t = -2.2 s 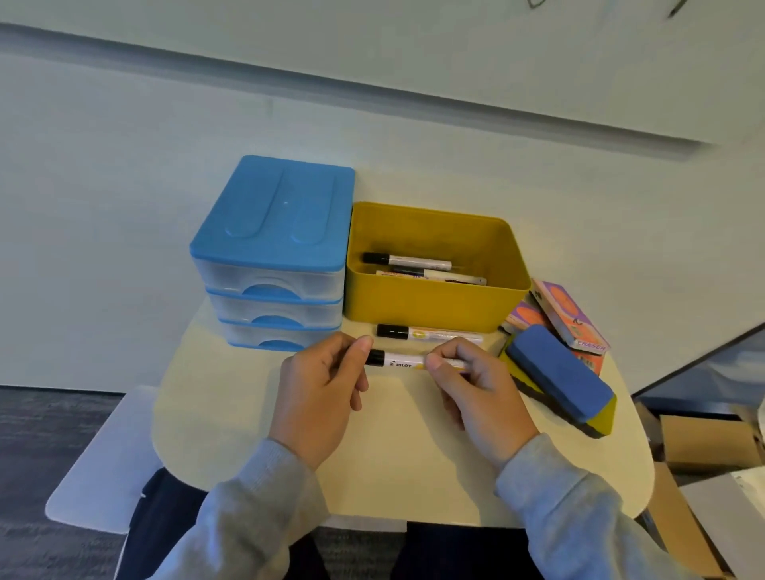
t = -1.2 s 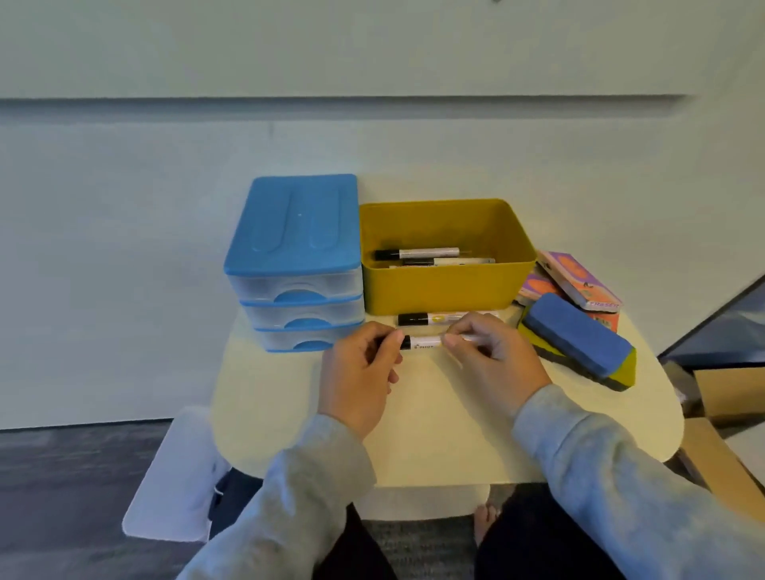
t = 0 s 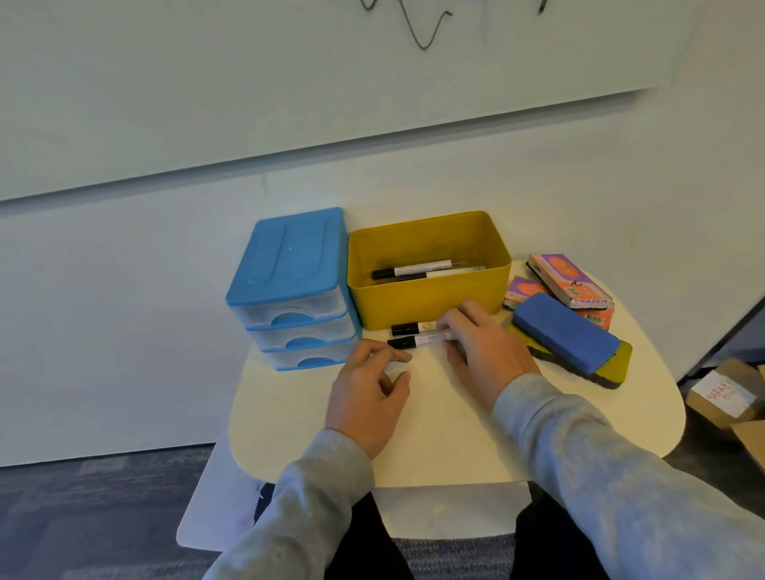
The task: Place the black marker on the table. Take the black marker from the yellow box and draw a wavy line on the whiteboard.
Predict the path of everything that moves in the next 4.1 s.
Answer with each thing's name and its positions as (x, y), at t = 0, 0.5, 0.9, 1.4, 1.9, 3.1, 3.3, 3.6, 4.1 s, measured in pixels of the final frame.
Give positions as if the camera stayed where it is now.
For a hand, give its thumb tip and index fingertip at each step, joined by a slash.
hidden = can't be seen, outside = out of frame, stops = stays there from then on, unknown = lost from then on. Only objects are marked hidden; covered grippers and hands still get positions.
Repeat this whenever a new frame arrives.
white marker with black cap: (411, 269) (411, 269) (411, 269) (411, 269) (411, 269) (408, 229) (407, 211) (421, 174) (397, 132)
left hand: (405, 375)/(408, 359) (403, 368)/(407, 348) (404, 367)/(411, 350) (409, 297)/(420, 297) (349, 223)/(351, 236) (359, 220)/(362, 218) (376, 220)/(376, 203) (402, 180)/(387, 185) (363, 136)/(341, 149)
right hand: (445, 340)/(439, 332) (450, 344)/(444, 346) (456, 352)/(451, 353) (443, 308)/(433, 309) (405, 272)/(405, 268) (402, 233)/(409, 227) (402, 214)/(407, 215) (425, 169)/(427, 169) (401, 127)/(409, 126)

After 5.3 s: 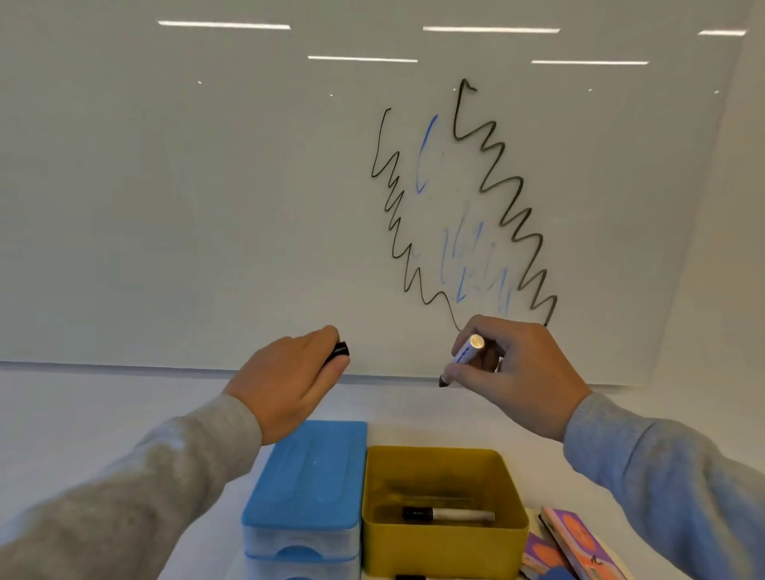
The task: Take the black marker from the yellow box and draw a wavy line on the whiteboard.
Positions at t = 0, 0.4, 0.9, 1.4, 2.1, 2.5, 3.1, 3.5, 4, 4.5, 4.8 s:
white marker with black cap: (463, 359) (437, 336) (387, 178) (375, 193) (399, 208) (395, 269) (399, 284) (398, 283) (430, 397) (444, 538) outside
left hand: (346, 359)/(326, 368) (357, 277)/(351, 280) (342, 215)/(323, 160) (339, 219)/(322, 169) (341, 235)/(322, 181) (339, 247)/(321, 193) (340, 261)/(322, 207) (338, 265)/(324, 210) (354, 385)/(352, 348) (337, 555)/(365, 536) outside
right hand: (450, 366)/(460, 365) (422, 326)/(432, 335) (367, 188)/(379, 182) (361, 186)/(353, 184) (386, 204)/(376, 200) (379, 266)/(370, 264) (385, 285)/(377, 284) (382, 282)/(373, 279) (414, 403)/(415, 389) (429, 541)/(459, 501) outside

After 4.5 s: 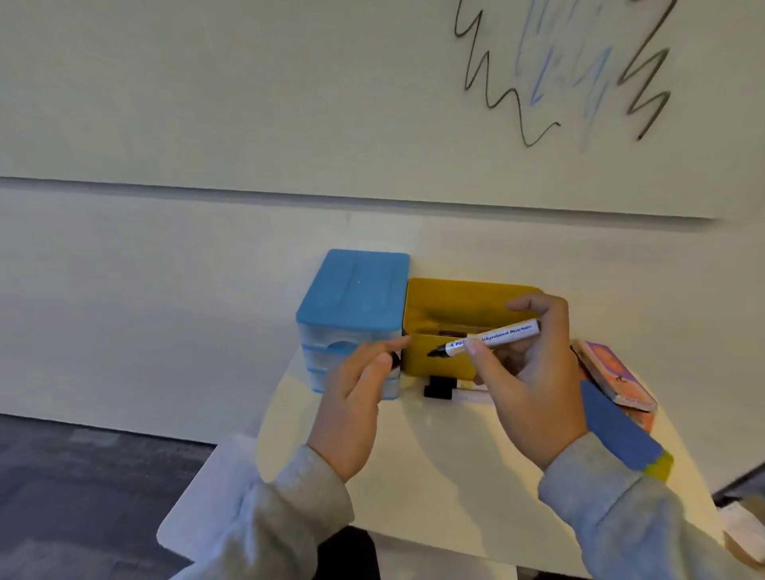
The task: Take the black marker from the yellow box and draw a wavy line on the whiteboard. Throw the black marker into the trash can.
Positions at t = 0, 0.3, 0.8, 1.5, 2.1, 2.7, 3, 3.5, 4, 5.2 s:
white marker with black cap: (485, 340) (479, 406) (469, 424) (433, 444) (389, 416) (203, 478) (234, 560) (239, 494) hidden hidden
left hand: (383, 350)/(408, 339) (377, 415)/(399, 396) (390, 417)/(393, 434) (390, 397)/(384, 455) (380, 417)/(387, 424) (203, 465)/(212, 469) (234, 568)/(237, 579) (235, 500)/(203, 479) (239, 464)/(251, 453) (441, 300)/(439, 308)
right hand: (469, 343)/(506, 309) (477, 397)/(500, 385) (474, 414)/(486, 406) (435, 440)/(442, 453) (405, 416)/(407, 442) (310, 451)/(303, 431) (313, 451)/(306, 431) (311, 448)/(303, 428) (311, 447)/(303, 429) (479, 321)/(479, 323)

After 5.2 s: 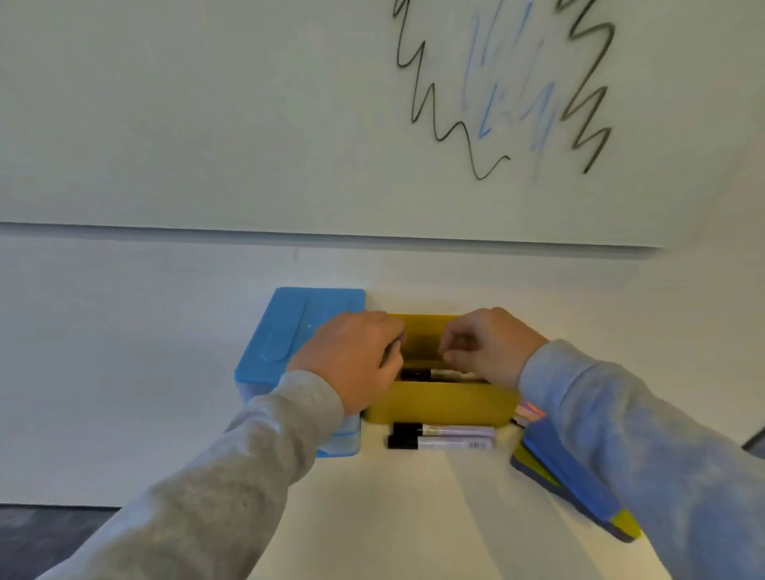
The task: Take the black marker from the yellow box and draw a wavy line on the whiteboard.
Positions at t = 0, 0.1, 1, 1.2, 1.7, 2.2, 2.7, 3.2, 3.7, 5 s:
white marker with black cap: hidden hidden (421, 372) (423, 369) (450, 313) (471, 338) (489, 268) (533, 236) (471, 199) outside
left hand: (402, 339)/(400, 347) (403, 336)/(399, 346) (412, 329)/(387, 357) (409, 324)/(387, 357) (419, 343)/(416, 312) (445, 341)/(424, 338) (456, 278)/(414, 282) (332, 243)/(305, 265) (324, 199)/(300, 225) (307, 0)/outside
right hand: (443, 355)/(443, 358) (449, 371)/(449, 368) (434, 371)/(434, 372) (435, 369)/(436, 368) (476, 305)/(469, 314) (462, 346)/(472, 351) (486, 274)/(504, 277) (531, 246)/(551, 253) (462, 204)/(462, 201) outside

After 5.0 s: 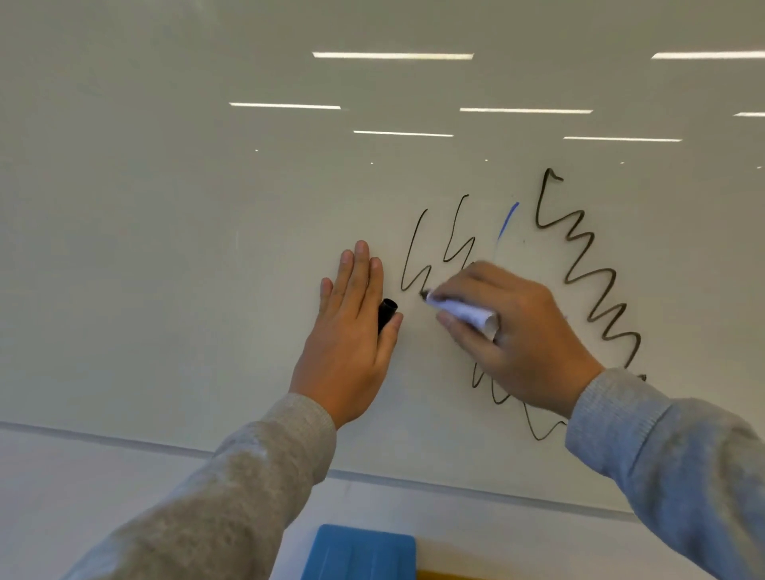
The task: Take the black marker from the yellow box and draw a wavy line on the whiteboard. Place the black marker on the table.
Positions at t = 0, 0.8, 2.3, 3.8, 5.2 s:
white marker with black cap: (460, 311) (488, 389) (575, 481) outside outside
left hand: (394, 312)/(372, 256) (389, 377)/(370, 316) (401, 404)/(380, 342) outside outside
right hand: (443, 305)/(433, 294) (470, 387)/(456, 373) (550, 482)/(550, 473) outside outside

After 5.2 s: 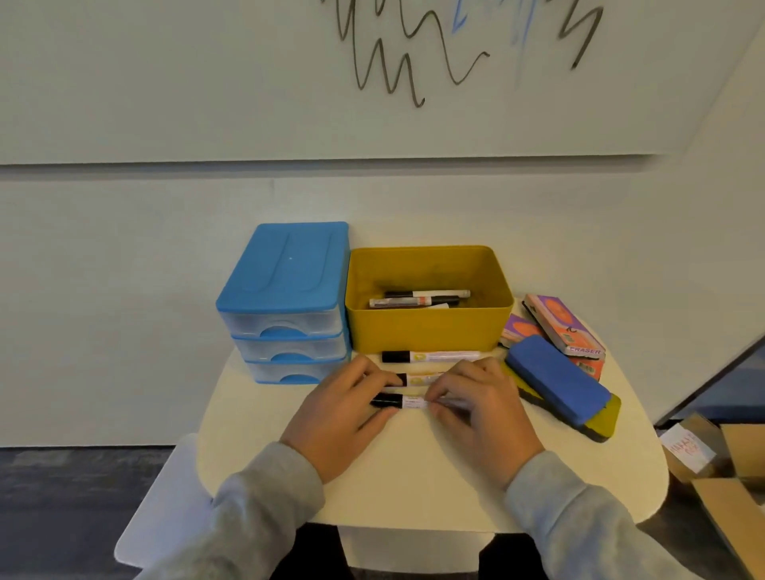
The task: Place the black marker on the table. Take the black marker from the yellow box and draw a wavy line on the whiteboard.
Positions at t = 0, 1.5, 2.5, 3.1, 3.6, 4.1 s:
white marker with black cap: (421, 402) (425, 386) stops
black-capped marker with orange label: (412, 301) (412, 301) (412, 301) (412, 301) (411, 299) (436, 275)
left hand: (399, 404)/(402, 382) (383, 394)/(391, 373) (394, 263)/(402, 264) (386, 258)/(382, 267) stops
right hand: (428, 407)/(425, 401) (429, 385)/(427, 373) (426, 290)/(422, 288) (436, 295)/(432, 294) (433, 299)/(435, 296) (441, 256)/(446, 252)

